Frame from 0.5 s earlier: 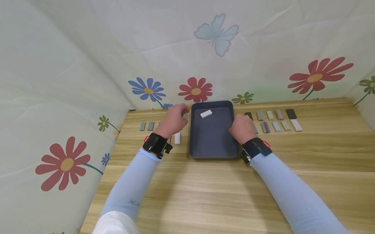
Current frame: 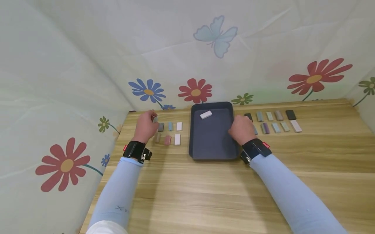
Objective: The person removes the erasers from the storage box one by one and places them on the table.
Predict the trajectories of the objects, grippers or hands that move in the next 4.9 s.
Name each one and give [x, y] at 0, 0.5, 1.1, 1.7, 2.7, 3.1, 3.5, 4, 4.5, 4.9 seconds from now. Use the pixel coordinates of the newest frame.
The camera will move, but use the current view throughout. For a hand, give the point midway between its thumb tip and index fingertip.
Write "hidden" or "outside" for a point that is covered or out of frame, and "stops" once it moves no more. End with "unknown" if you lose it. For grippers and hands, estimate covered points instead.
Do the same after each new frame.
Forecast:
pale green eraser: [155, 120] [148, 132] [148, 133] hidden [149, 137] stops
white eraser: [206, 114] [206, 114] [206, 114] [206, 114] [206, 114] [210, 113] [211, 116] [212, 121] [210, 125] [177, 116]
left hand: [161, 119] [154, 131] [154, 133] [154, 130] [202, 104] [211, 111] [214, 115] [215, 120] [213, 124] [183, 116]

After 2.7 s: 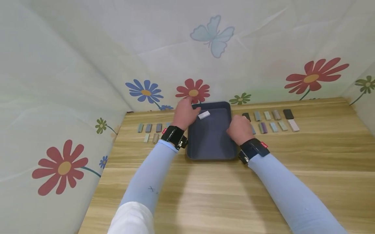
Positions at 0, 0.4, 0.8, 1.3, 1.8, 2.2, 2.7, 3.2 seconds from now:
white eraser: [204, 115] [208, 113] [209, 116] [210, 121] [208, 125] [175, 116] [139, 127] [137, 135]
left hand: [200, 104] [209, 111] [212, 115] [213, 121] [211, 125] [181, 116] [145, 126] [143, 134]

